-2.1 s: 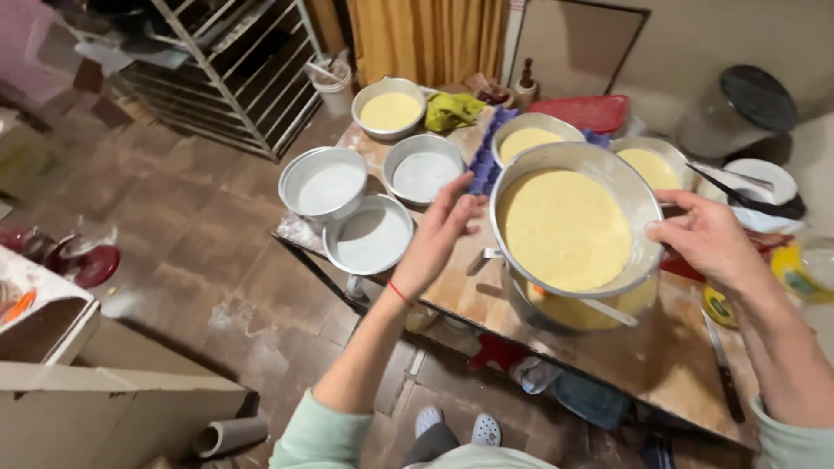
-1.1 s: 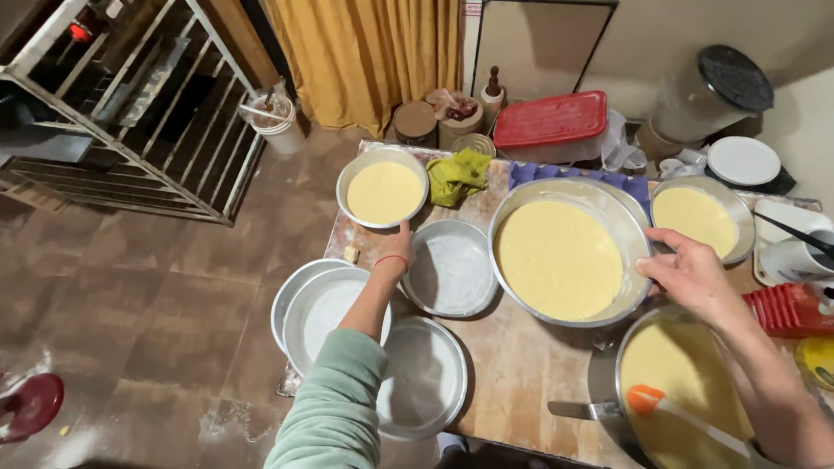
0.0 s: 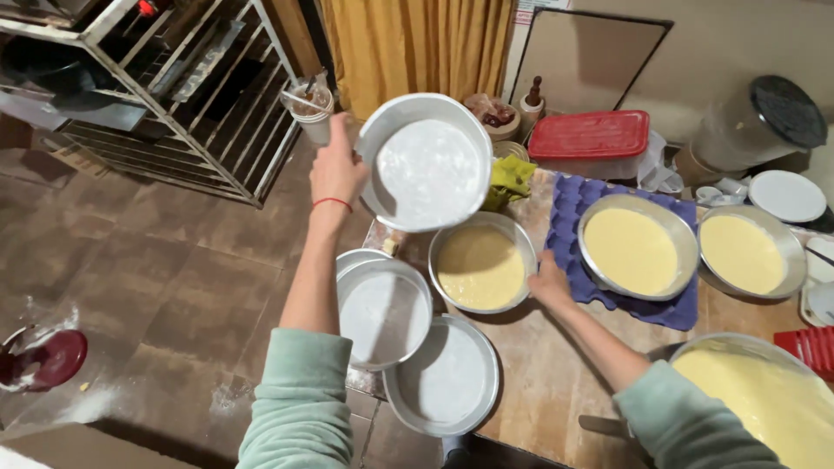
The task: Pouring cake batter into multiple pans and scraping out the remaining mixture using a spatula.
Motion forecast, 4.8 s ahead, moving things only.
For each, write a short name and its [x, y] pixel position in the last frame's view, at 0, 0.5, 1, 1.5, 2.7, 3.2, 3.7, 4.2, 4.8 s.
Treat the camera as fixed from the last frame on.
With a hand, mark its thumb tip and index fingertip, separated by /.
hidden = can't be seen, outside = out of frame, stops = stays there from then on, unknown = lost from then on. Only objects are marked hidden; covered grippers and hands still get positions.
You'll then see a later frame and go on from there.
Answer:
round floured cake pan: [424, 163] [486, 196] [749, 308] outside outside stops
large steel mixing bowl: [749, 397] [749, 397] [749, 397] [749, 397] [760, 431] [789, 442] outside outside outside
white spatula with orange head: [742, 458] [742, 458] [742, 458] [742, 458] [742, 458] [740, 429] outside outside outside
left hand: [356, 157]/[346, 115] [414, 174]/[418, 126] [674, 243]/[714, 183] [656, 377]/[651, 343] [653, 382]/[659, 370] [742, 373]/[744, 364] outside outside outside
right hand: [533, 275]/[538, 256] [524, 269]/[528, 259] outside outside outside [783, 461]/[769, 441] outside outside outside

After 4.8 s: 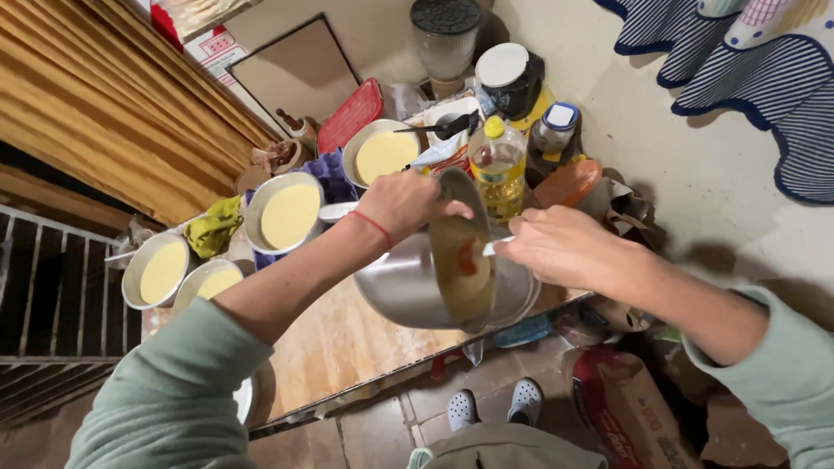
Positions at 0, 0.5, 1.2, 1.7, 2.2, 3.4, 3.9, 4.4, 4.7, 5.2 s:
large steel mixing bowl: [427, 258] [415, 256] [418, 258] [416, 259] [412, 257] [408, 257] [413, 254] [407, 248] [406, 250] [406, 241]
white spatula with orange head: [487, 249] [490, 255] [475, 265] [478, 247] [490, 251] [514, 247] [511, 268] [537, 265] [509, 249] [520, 280]
left hand: [470, 218]/[420, 208] [458, 210]/[417, 205] [453, 197]/[456, 191] [459, 190]/[434, 192] [448, 190]/[428, 193] [441, 195]/[418, 193] [445, 191]/[419, 192] [435, 189]/[406, 190] [434, 190]/[404, 192] [404, 160]/[384, 130]
right hand: [532, 253]/[512, 248] [535, 254]/[529, 253] [508, 276]/[500, 269] [523, 263]/[509, 253] [536, 263]/[505, 249] [588, 250]/[539, 233] [570, 274]/[533, 260] [597, 265]/[558, 253] [564, 254]/[531, 240] [576, 282]/[543, 271]

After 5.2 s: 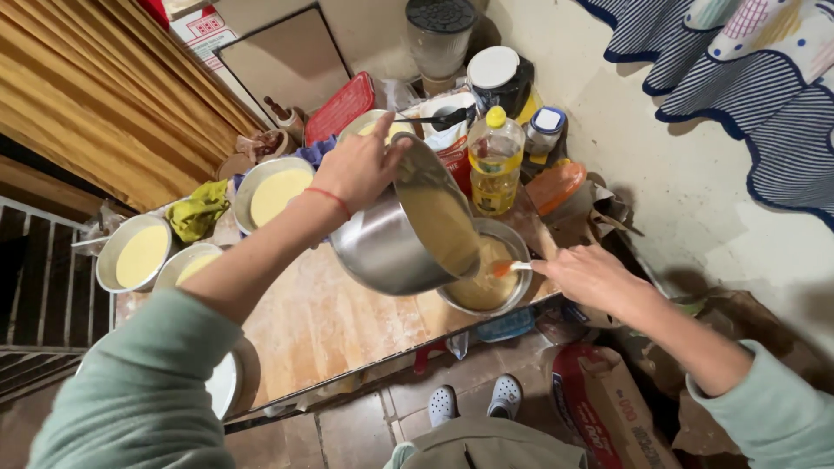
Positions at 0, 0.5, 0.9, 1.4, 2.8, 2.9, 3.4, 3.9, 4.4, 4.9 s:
round floured cake pan: [486, 268] [486, 268] [486, 268] [486, 268] [486, 268] [486, 268] [485, 270] [582, 269] outside outside
large steel mixing bowl: [404, 224] [380, 239] [374, 261] [383, 269] [358, 273] stops
white spatula with orange head: [515, 266] [528, 261] [540, 263] [559, 264] [397, 300] stops
left hand: [407, 143]/[387, 113] [262, 190]/[291, 177] [236, 268]/[279, 240] [251, 299]/[296, 267] [355, 258]/[351, 224] [389, 260]/[388, 223] [468, 262]/[475, 233] [539, 245]/[525, 204] outside outside
right hand: [566, 273]/[533, 262] [581, 287]/[554, 264] [600, 286]/[574, 264] [608, 288]/[595, 276] [457, 247]/[455, 234] [501, 236]/[504, 222] [527, 280]/[538, 260] [642, 298]/[656, 274] outside outside

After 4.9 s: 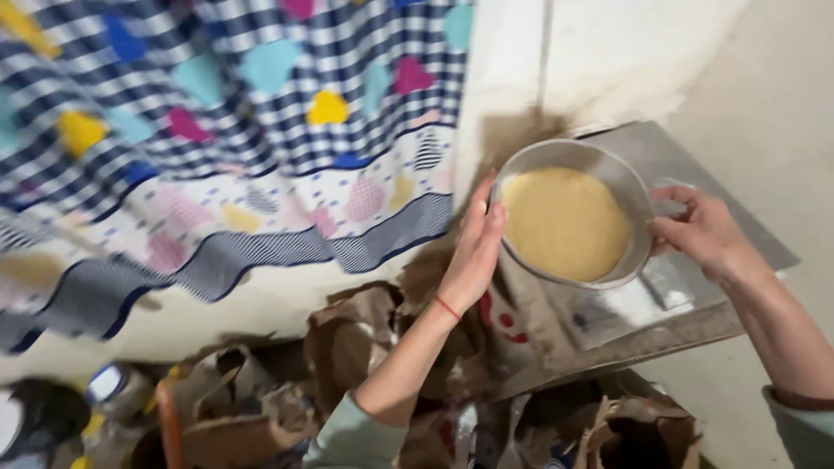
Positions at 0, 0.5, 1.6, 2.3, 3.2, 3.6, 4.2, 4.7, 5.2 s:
round floured cake pan: [572, 215] [670, 210] [666, 213] [664, 211] outside outside outside outside outside
left hand: [499, 207]/[493, 176] [612, 164]/[606, 152] [580, 138]/[579, 132] [590, 157]/[592, 153] outside unknown
right hand: [651, 223]/[646, 199] [743, 230]/[743, 213] [771, 218]/[775, 197] [732, 229]/[740, 209] [251, 379]/[232, 355] outside outside outside outside

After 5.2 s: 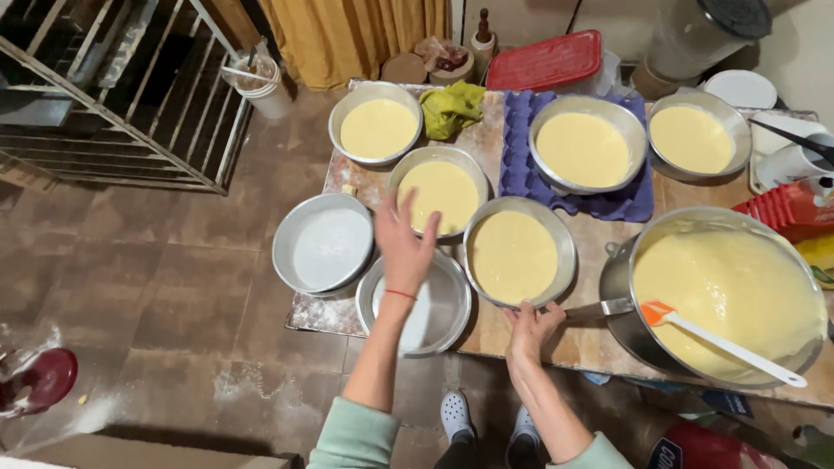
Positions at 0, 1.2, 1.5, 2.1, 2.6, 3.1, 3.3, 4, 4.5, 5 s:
round floured cake pan: [325, 242] [331, 239] [332, 240] [354, 200] outside outside [819, 358] [833, 352] outside outside
large steel mixing bowl: [717, 297] [717, 297] [717, 297] [717, 297] [717, 297] [717, 297] [717, 297] [717, 297] [763, 298] outside
white spatula with orange head: [719, 343] [719, 343] [719, 343] [719, 343] [719, 343] [719, 343] [719, 343] [719, 343] [714, 310] outside
left hand: [437, 216]/[411, 189] [297, 244]/[263, 241] [295, 241]/[262, 239] [294, 209]/[266, 194] [739, 270]/[704, 184] [667, 330]/[658, 301] [579, 305]/[562, 282] [591, 270]/[596, 259] [655, 248]/[663, 239] outside
right hand: [526, 302]/[546, 300] [380, 231]/[386, 211] [383, 230]/[391, 209] [430, 200]/[434, 172] outside outside outside outside [728, 326]/[709, 309] outside

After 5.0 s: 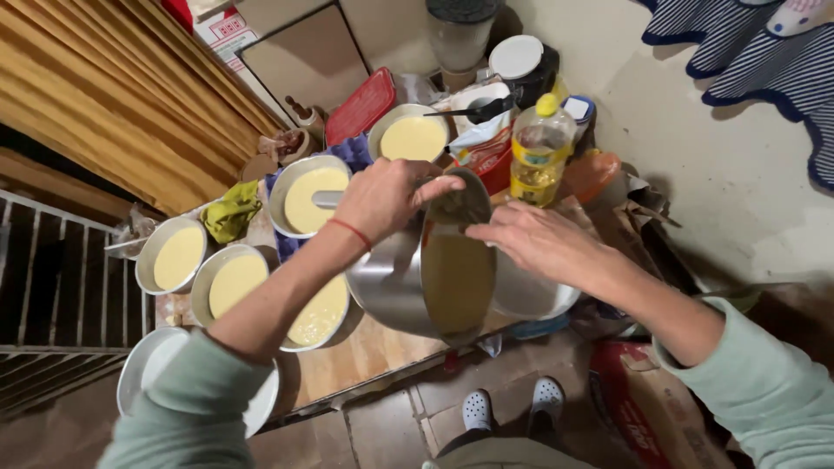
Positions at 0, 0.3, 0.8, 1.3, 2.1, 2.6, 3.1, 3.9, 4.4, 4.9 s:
large steel mixing bowl: [424, 261] [467, 251] [471, 257] [464, 266] [462, 260] [464, 256] [466, 246] [462, 244] [455, 243] [448, 241]
white spatula with orange head: [467, 231] [489, 212] [501, 243] hidden hidden [557, 243] [550, 259] [577, 238] [578, 252] [571, 244]
left hand: [456, 182]/[436, 173] [510, 185]/[472, 179] [507, 241]/[493, 179] [499, 280]/[513, 191] [510, 283]/[531, 181] [508, 281]/[525, 173] [511, 272]/[519, 162] [505, 270]/[510, 160] [488, 271]/[494, 161] [475, 270]/[481, 161]
right hand: [494, 245]/[471, 233] [517, 225]/[496, 220] [518, 250]/[512, 245] [549, 253]/[547, 246] [563, 253]/[564, 247] [608, 252]/[597, 245] [597, 271]/[597, 266] [635, 265]/[591, 238] [632, 268]/[584, 245] [634, 254]/[592, 236]

